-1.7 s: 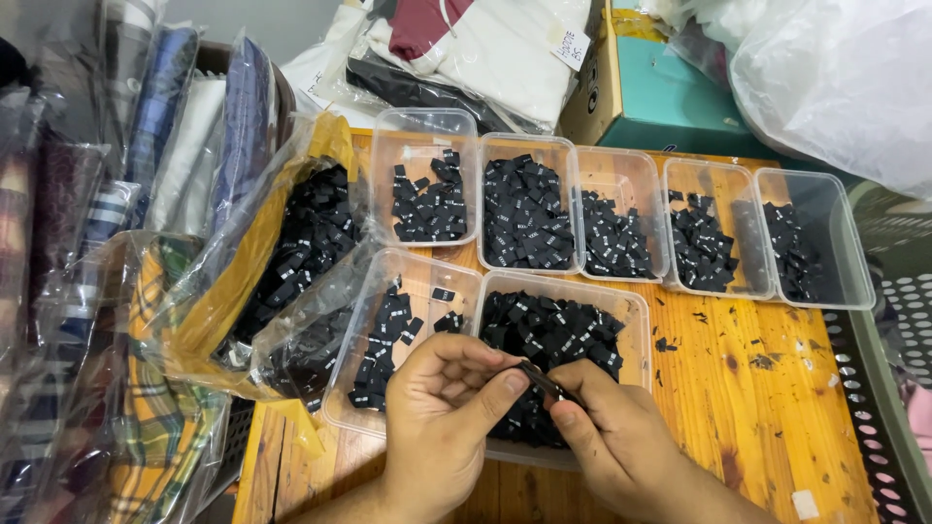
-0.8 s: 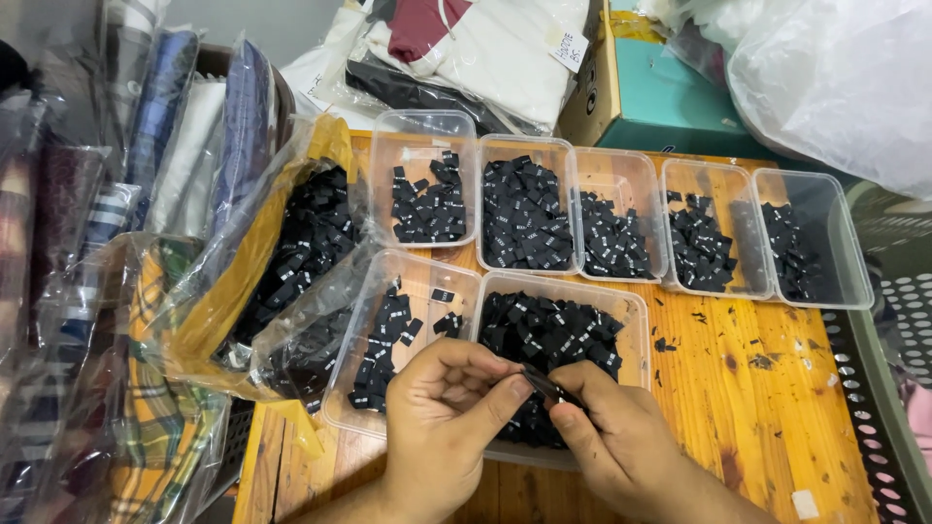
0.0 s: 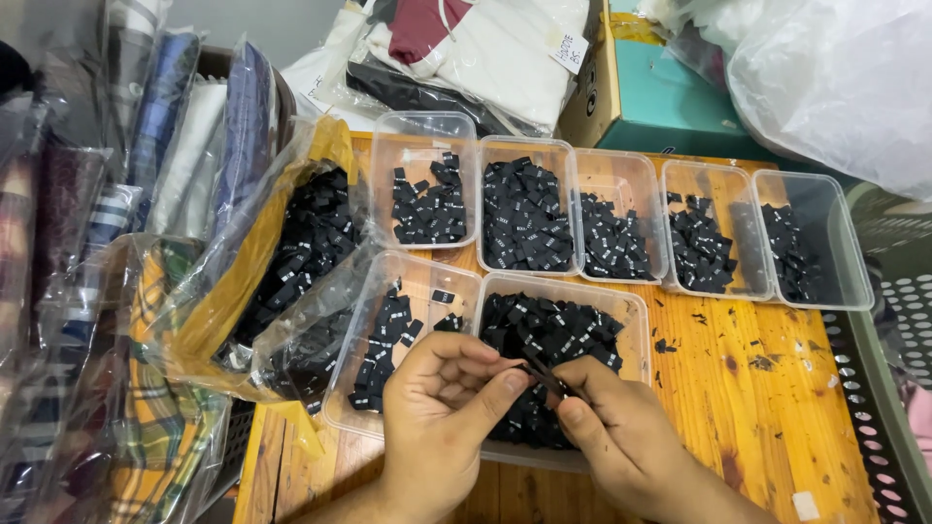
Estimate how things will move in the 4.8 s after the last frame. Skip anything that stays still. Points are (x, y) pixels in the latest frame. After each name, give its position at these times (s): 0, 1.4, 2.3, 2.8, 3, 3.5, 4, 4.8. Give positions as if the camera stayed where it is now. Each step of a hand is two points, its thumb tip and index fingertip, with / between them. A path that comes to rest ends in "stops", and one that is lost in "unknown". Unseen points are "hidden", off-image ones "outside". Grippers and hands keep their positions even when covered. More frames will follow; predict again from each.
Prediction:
black thread snips: (555, 383) (550, 389) (552, 389) (553, 392) (553, 392) (560, 378) (620, 333) (604, 337)
small black fabric label: (517, 362) (514, 366) (517, 370) (523, 374) (523, 374) (527, 374) (472, 372) (478, 363)
left hand: (521, 380)/(493, 361) (520, 381)/(496, 365) (527, 388)/(500, 372) (529, 391)/(505, 372) (530, 391)/(507, 372) (530, 386)/(503, 367) (474, 361)/(482, 350) (443, 345)/(505, 321)
right hand: (566, 406)/(551, 398) (558, 408)/(543, 393) (560, 410)/(545, 391) (560, 413)/(549, 394) (560, 413)/(548, 394) (578, 397)/(559, 397) (596, 343)/(606, 328) (581, 346)/(598, 336)

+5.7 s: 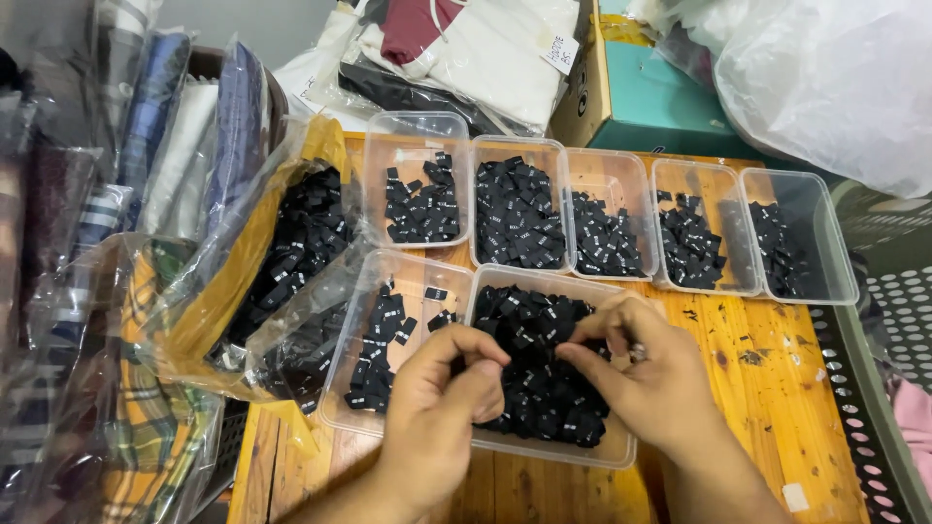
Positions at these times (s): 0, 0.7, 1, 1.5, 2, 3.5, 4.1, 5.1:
black thread snips: (633, 349) (647, 357) (621, 363) (587, 362) (568, 364) stops
small black fabric label: (459, 365) (508, 346) (499, 364) (486, 355) (484, 361) (482, 369) stops
small black fabric label: (548, 351) (571, 355) (555, 351) (543, 336) (537, 340) (536, 345) stops
left hand: (495, 368)/(501, 361) (566, 344)/(563, 344) (557, 357)/(558, 361) (537, 342)/(542, 339) (535, 350)/(535, 344) (535, 352)/(535, 356) (534, 353)/(536, 353) (539, 358)/(543, 362)
right hand: (561, 353)/(592, 347) (576, 358)/(640, 373) (651, 363)/(602, 355) (596, 373)/(576, 362) (578, 383)/(557, 363) (577, 380)/(562, 376) stops

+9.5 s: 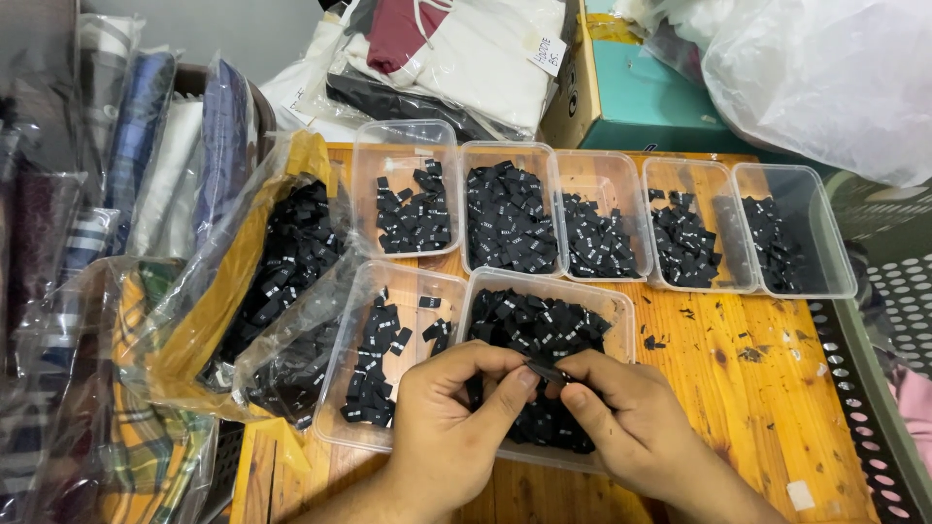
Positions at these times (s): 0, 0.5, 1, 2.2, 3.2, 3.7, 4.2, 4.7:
black thread snips: (558, 376) (559, 376) (559, 377) (563, 370) (619, 392) (611, 399) (596, 406) (660, 300)
small black fabric label: (473, 389) (473, 389) (471, 388) (468, 390) hidden hidden hidden (448, 380)
small black fabric label: (532, 362) (531, 363) (529, 361) (530, 360) (558, 382) (553, 384) (536, 380) (458, 362)
left hand: (533, 372)/(533, 376) (530, 371)/(532, 378) (528, 373)/(528, 373) (529, 373)/(528, 369) (517, 384)/(551, 369) (530, 392)/(548, 363) (541, 393)/(547, 350) (463, 343)/(481, 337)
right hand: (567, 392)/(550, 393) (572, 388)/(551, 393) (569, 392)/(553, 399) (576, 384)/(559, 389) (574, 392)/(575, 380) (568, 396)/(562, 390) (553, 411)/(557, 395) (666, 325)/(636, 297)

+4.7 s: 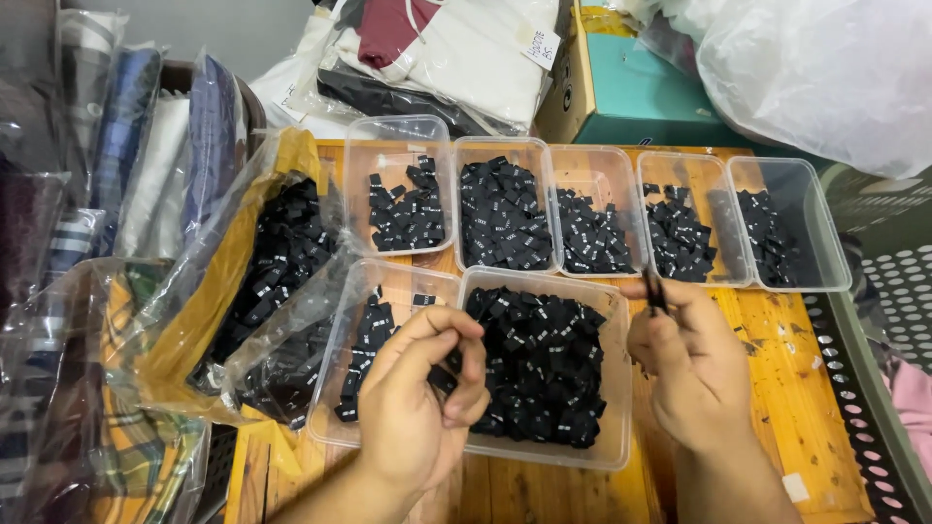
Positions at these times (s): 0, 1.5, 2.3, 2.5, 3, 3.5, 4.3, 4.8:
black thread snips: (654, 295) (561, 395) (561, 405) (546, 399) (644, 382) (625, 393) (627, 379) (621, 379)
small black fabric label: (441, 378) (434, 372) hidden hidden hidden hidden (470, 397) (482, 404)
small black fabric label: hidden hidden hidden hidden (558, 367) (530, 362) (531, 371) (542, 392)
left hand: (456, 342)/(475, 335) (445, 327)/(463, 316) (446, 346)/(477, 333) (450, 347)/(477, 338) (538, 383)/(543, 366) (523, 366)/(521, 338) (535, 389)/(514, 336) (549, 404)/(530, 351)
right hand: (660, 321)/(630, 293) (586, 372)/(547, 360) (528, 394)/(546, 366) (547, 381)/(542, 374) (573, 368)/(571, 359) (554, 386)/(553, 389) (565, 368)/(552, 358) (554, 385)/(554, 388)

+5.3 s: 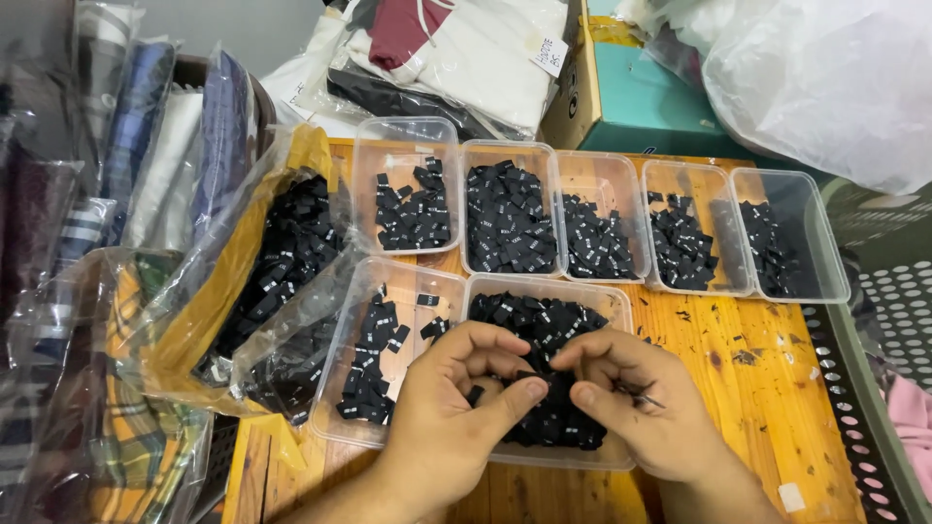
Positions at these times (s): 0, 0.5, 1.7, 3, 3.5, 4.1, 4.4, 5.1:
black thread snips: (633, 393) (641, 395) (630, 388) (578, 370) (553, 368) (552, 379) stops
small black fabric label: (475, 394) (477, 398) (470, 399) (461, 389) (449, 388) (451, 395) (452, 399) (456, 403)
small black fabric label: (533, 374) (545, 377) (537, 379) (520, 359) (510, 348) (513, 355) (516, 359) (515, 363)
left hand: (541, 384)/(525, 351) (544, 388)/(537, 362) (542, 390)/(530, 388) (519, 367)/(520, 364) (505, 360)/(506, 354) (507, 365)/(510, 361) (509, 370)/(509, 363) (511, 375)/(511, 372)
right hand: (574, 385)/(560, 368) (574, 391)/(563, 382) (575, 376)/(566, 356) (594, 366)/(549, 378) (575, 381)/(537, 367) (565, 393)/(541, 371) (562, 394)/(540, 371) (556, 400)/(534, 373)

